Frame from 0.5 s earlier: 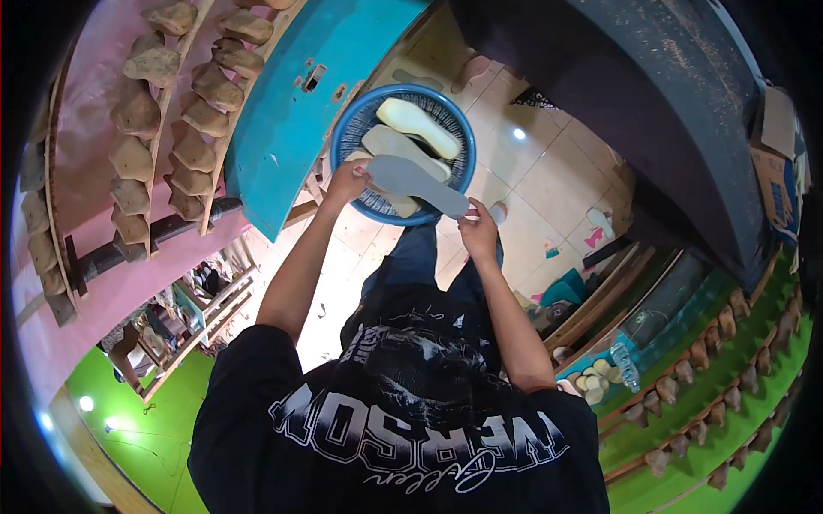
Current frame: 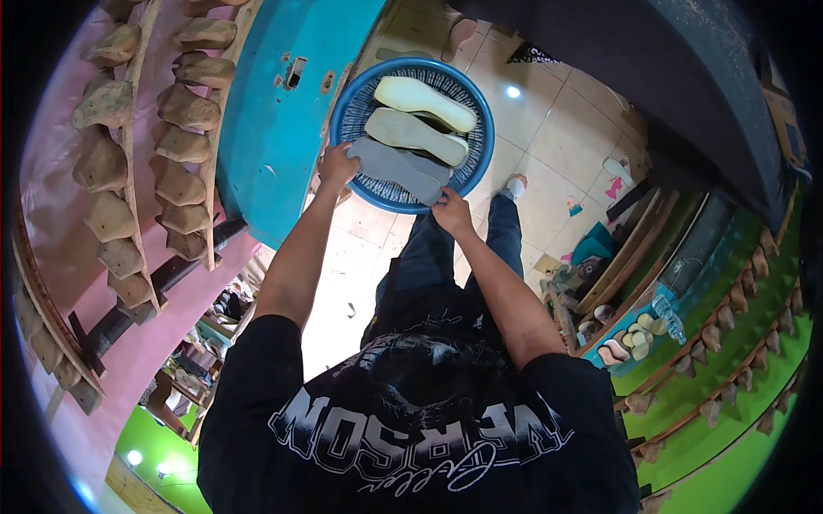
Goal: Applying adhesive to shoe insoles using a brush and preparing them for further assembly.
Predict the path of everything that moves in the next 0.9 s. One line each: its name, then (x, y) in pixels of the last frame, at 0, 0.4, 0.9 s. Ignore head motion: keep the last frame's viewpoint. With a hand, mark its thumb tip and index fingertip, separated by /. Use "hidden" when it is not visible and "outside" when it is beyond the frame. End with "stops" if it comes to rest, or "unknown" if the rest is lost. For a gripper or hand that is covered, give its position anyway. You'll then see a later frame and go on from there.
left hand: (358, 161)/(349, 144) (368, 169)/(356, 143) (514, 177)/(524, 148)
right hand: (434, 203)/(442, 187) (441, 200)/(451, 180) (564, 193)/(565, 171)

